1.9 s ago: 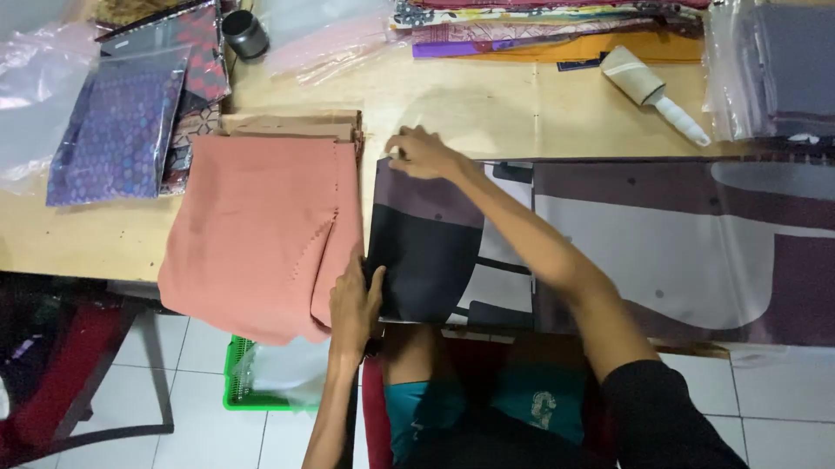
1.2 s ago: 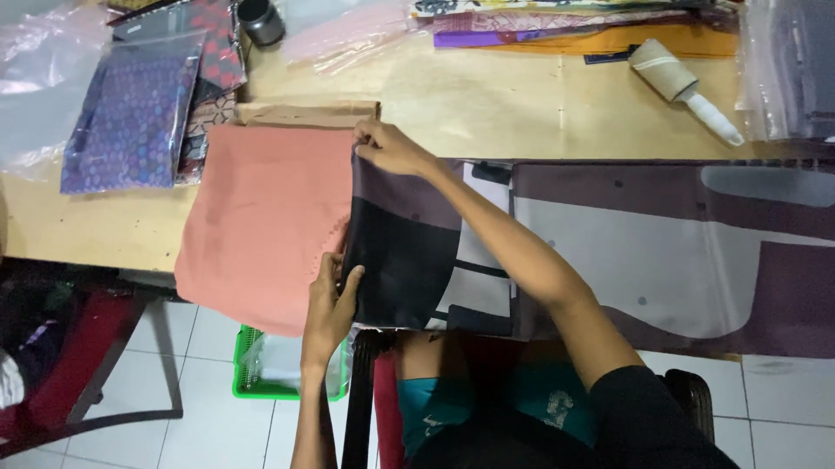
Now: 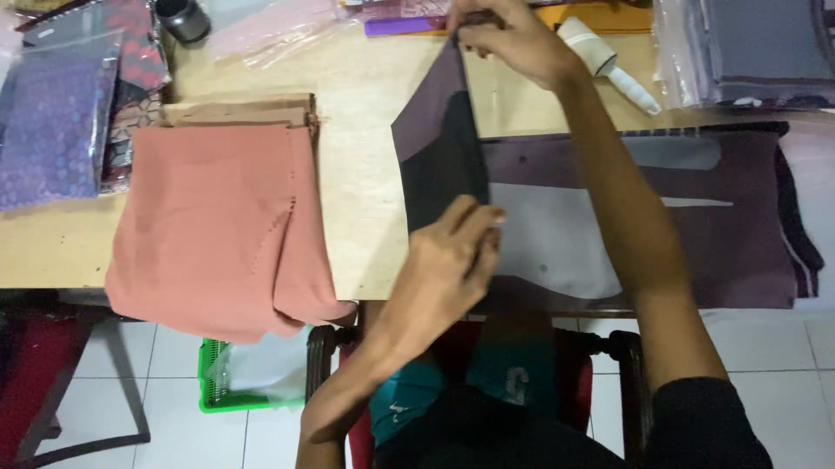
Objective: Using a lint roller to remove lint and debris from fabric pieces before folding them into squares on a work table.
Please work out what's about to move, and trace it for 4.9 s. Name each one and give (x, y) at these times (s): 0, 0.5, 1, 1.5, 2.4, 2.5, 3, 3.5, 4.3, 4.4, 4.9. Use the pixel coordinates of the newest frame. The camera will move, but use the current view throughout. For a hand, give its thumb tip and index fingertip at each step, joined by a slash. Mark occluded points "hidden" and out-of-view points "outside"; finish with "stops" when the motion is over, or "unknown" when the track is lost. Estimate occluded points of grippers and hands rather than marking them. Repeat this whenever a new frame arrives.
black, mauve and grey patterned fabric: (548, 221) (592, 211) stops
white lint roller: (605, 61) (605, 61) (605, 61) (605, 61) (600, 63) (603, 64) (594, 197) (577, 239) (583, 248) (610, 241) (564, 255)
left hand: (489, 240)/(506, 221) (612, 265)/(632, 249) (627, 293)/(635, 257) (472, 192)/(459, 154) (521, 200)/(518, 142) (522, 200)/(519, 142) (515, 192)/(516, 148) (516, 192)/(515, 149) (513, 292)/(496, 212) stops
right hand: (461, 36)/(450, 34) (599, 126)/(589, 126) (592, 132)/(597, 120) (594, 195)/(610, 171) (611, 90)/(622, 78) (621, 93)/(624, 81) (618, 223)/(624, 210) (611, 267)/(601, 240) (587, 297)/(595, 280) (606, 287)/(614, 275) (570, 301)/(575, 288)

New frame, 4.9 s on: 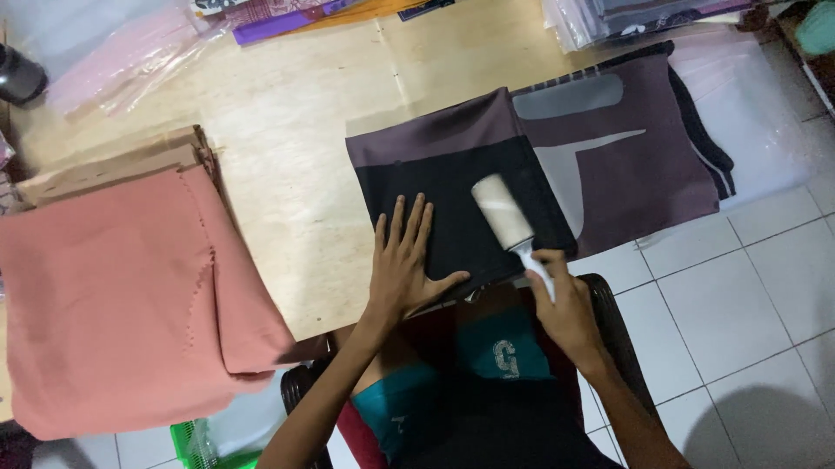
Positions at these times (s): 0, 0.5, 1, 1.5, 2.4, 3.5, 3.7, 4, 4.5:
white lint roller: (513, 231) (515, 240) (560, 227) (537, 239) (475, 276) (497, 272) (537, 260) (541, 260) (412, 213)
left hand: (472, 279)/(431, 204) (473, 281)/(431, 205) (473, 281)/(430, 206) (473, 283)/(434, 207) (477, 191)/(504, 166) (456, 303)/(447, 241) (449, 304)/(446, 247) (446, 303)/(445, 249) (458, 307)/(430, 250)
right hand: (530, 274)/(531, 258) (532, 284)/(534, 268) (570, 272)/(574, 255) (554, 282)/(553, 267) (489, 327)/(494, 302) (515, 326)/(519, 301) (548, 315)/(556, 295) (552, 311)/(561, 293) (456, 224)/(450, 213)

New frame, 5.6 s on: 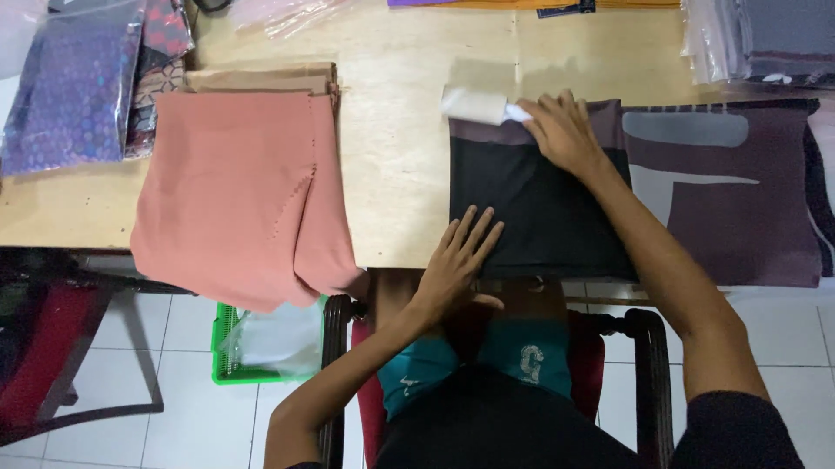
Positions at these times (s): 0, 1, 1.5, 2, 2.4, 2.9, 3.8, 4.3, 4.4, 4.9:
white lint roller: (493, 109) (491, 294) (556, 212) (537, 268) (639, 260) (677, 257) (655, 204) (650, 206) (653, 205) (657, 208)
left hand: (506, 313)/(502, 224) (465, 169)/(464, 149) (496, 214)/(500, 181) (499, 233)/(509, 197) (503, 237)/(509, 197) (503, 236)/(509, 196) (607, 116)/(625, 116) (623, 95)/(629, 96) (622, 97)/(630, 95) (626, 106)/(632, 93)
right hand: (525, 121)/(518, 103) (537, 298)/(530, 287) (575, 267)/(574, 245) (546, 325)/(556, 310) (632, 305)/(642, 304) (649, 303)/(680, 295) (617, 241)/(639, 250) (632, 242)/(635, 266) (633, 243)/(631, 248) (632, 247)/(641, 277)

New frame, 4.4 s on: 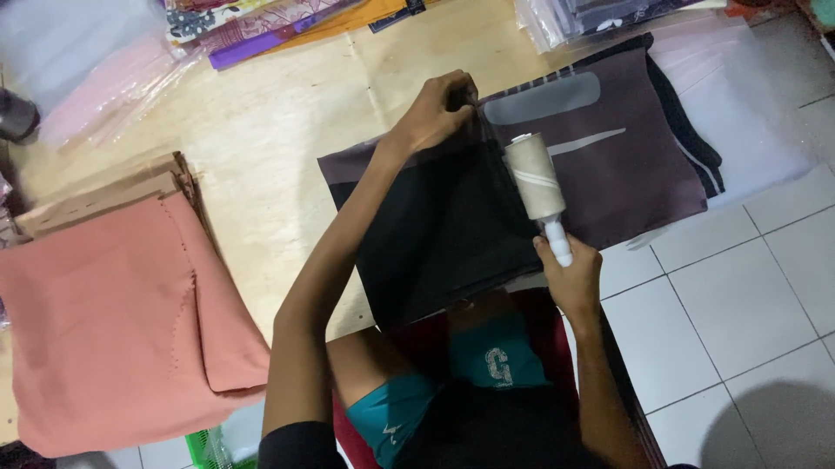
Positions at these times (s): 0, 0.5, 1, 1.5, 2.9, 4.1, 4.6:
white lint roller: (540, 197) (544, 199) (561, 202) (385, 211) (377, 215) (554, 236) (538, 188)
left hand: (469, 108)/(475, 104) (479, 111)/(480, 97) (484, 123)/(473, 76) (450, 323)/(456, 277) (358, 183)/(358, 181) (441, 283)/(422, 234) (424, 250)/(399, 204)
right hand: (536, 240)/(537, 243) (537, 243)/(554, 271) (554, 249)/(564, 241) (420, 213)/(410, 199) (410, 218)/(406, 201) (568, 279)/(576, 260) (549, 237)/(562, 215)

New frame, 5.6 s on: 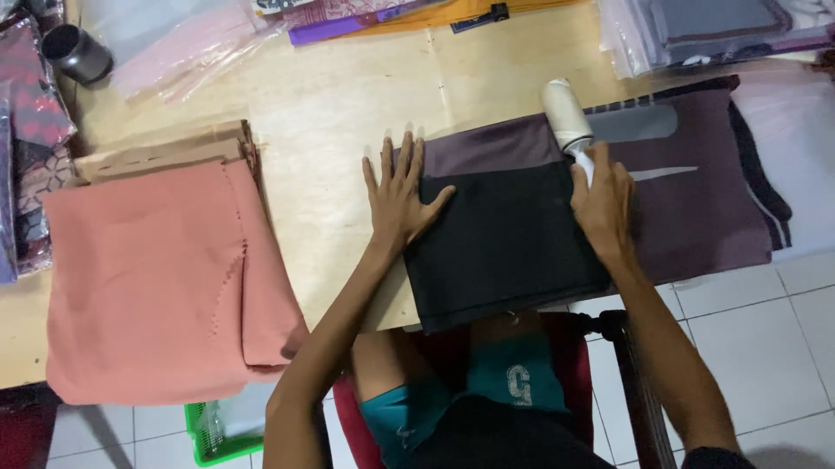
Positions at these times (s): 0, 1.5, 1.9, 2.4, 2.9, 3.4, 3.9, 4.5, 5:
white lint roller: (573, 130) (606, 269) (602, 279) (627, 263) (416, 164) (419, 175) (445, 325) (365, 132) (350, 135)
left hand: (455, 187)/(422, 137) (484, 282)/(466, 229) (485, 283)/(465, 229) (492, 297)/(486, 243) (499, 338)/(504, 284) (432, 145)/(428, 148) (407, 171)/(432, 146) (432, 331)/(426, 287) (432, 328)/(426, 305)
right hand: (577, 167)/(585, 152) (612, 319)/(618, 305) (608, 329)/(618, 310) (629, 314)/(644, 293) (448, 180)/(442, 162) (457, 185)/(442, 165) (488, 322)/(463, 305) (391, 149)/(410, 140) (379, 152)/(389, 142)

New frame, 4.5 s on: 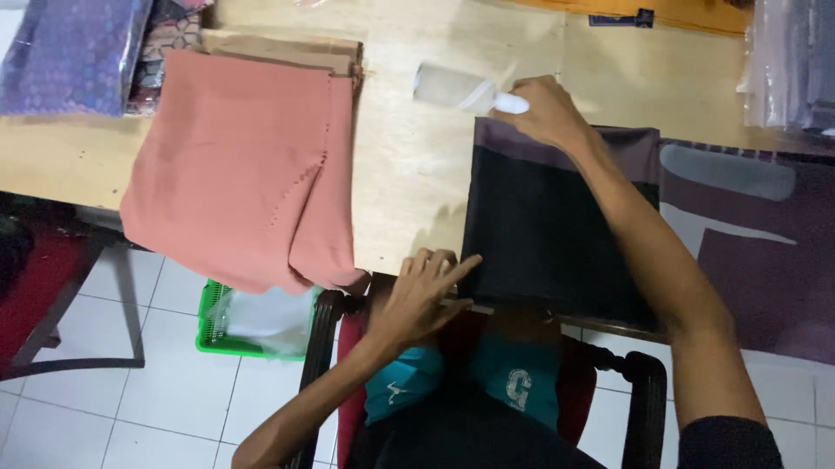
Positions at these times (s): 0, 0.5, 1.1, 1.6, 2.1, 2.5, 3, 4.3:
white lint roller: (472, 92) (456, 91) (449, 88) (502, 194) (490, 125) (505, 182) (498, 272) (631, 334)
left hand: (467, 301)/(478, 257) (469, 297)/(472, 273) (467, 301)/(468, 281) (495, 326)/(499, 271) (498, 334)/(501, 276) (517, 128)/(530, 131) (485, 182)/(505, 151) (513, 305)/(534, 253)
right hand: (490, 117)/(510, 115) (477, 116)/(490, 111) (470, 109)/(479, 100) (530, 201)/(536, 192) (515, 132)/(526, 130) (534, 194)/(543, 182) (533, 279)/(533, 267) (614, 380)/(608, 374)

